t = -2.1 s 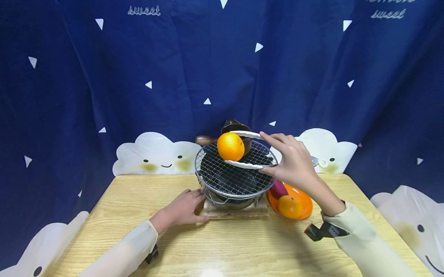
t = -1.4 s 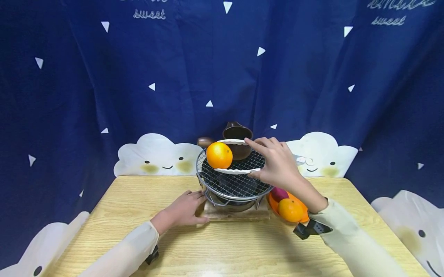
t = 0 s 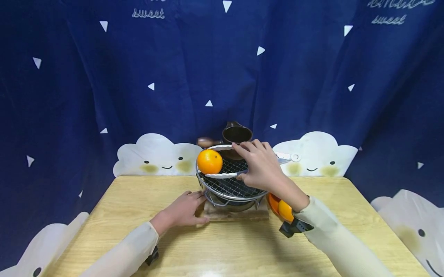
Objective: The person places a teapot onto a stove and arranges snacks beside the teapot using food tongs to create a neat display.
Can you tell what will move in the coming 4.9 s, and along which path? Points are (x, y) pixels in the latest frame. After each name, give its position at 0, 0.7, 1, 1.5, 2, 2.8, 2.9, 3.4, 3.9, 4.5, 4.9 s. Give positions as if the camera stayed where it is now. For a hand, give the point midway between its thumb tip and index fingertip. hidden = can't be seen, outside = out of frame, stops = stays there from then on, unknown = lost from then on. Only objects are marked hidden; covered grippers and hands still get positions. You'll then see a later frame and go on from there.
white-tipped metal food tongs: (237, 175) (236, 173) (237, 173) (239, 176) (241, 177) (239, 178) (240, 177) (240, 178) (243, 179) (249, 173) (267, 166)
right hand: (237, 160) (236, 160) (239, 161) (240, 163) (243, 164) (240, 166) (240, 165) (241, 165) (244, 164) (251, 159) (270, 151)

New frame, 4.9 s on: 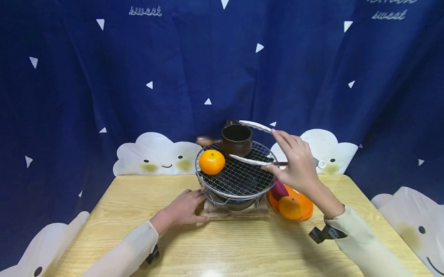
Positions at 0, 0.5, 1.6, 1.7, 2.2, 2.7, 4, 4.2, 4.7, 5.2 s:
white-tipped metal food tongs: (266, 164) (293, 159) (323, 191) (323, 194) (321, 201) (322, 208) (319, 209) stops
right hand: (269, 149) (300, 147) (319, 181) (318, 183) (313, 192) (314, 198) stops

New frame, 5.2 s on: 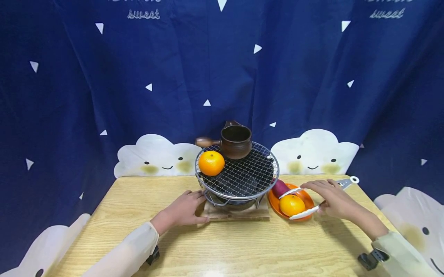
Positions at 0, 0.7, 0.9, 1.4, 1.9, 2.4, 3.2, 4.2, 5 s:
white-tipped metal food tongs: (319, 207) (322, 203) (323, 200) (327, 190) (329, 181) (331, 174) (326, 164) (305, 155) (293, 154)
orange mandarin: (293, 205) (294, 200) (296, 197) (298, 185) (301, 175) (302, 167) (298, 154) (278, 146) (268, 147)
right hand: (313, 198) (316, 193) (316, 192) (321, 180) (324, 170) (327, 163) (324, 151) (303, 143) (291, 142)

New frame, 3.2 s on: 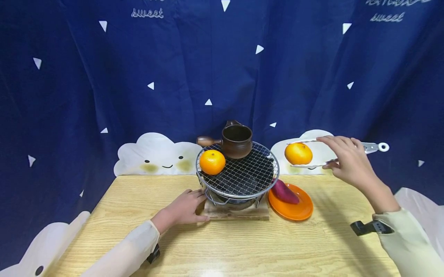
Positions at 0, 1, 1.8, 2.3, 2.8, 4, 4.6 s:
white-tipped metal food tongs: (325, 164) (305, 155) (293, 154) (291, 156) stops
orange mandarin: (298, 154) (278, 146) (269, 147) (267, 149) (266, 151) stops
right hand: (324, 152) (303, 143) (291, 143) (289, 144) (288, 146) (287, 147) unknown

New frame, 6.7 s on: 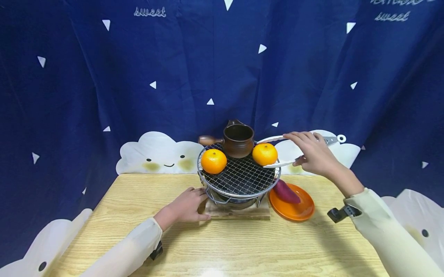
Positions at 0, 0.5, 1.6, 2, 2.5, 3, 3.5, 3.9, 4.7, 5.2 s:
white-tipped metal food tongs: (293, 162) (295, 162) (311, 171) (314, 181) (314, 194) (311, 199) stops
right hand: (292, 149) (293, 150) (312, 158) (314, 168) (311, 181) (308, 186) (307, 189) stops

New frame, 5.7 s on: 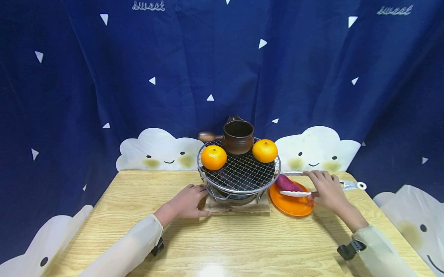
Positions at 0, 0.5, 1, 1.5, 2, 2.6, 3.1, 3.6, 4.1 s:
white-tipped metal food tongs: (311, 194) (312, 189) (314, 176) (314, 167) (315, 160) (315, 151) (302, 154) (288, 162) (281, 167)
purple sweet potato: (289, 185) (290, 178) (291, 162) (293, 152) (296, 141) (295, 130) (279, 131) (261, 145) (254, 153)
right hand: (308, 185) (310, 179) (314, 166) (317, 157) (321, 148) (325, 138) (310, 138) (291, 148) (283, 152)

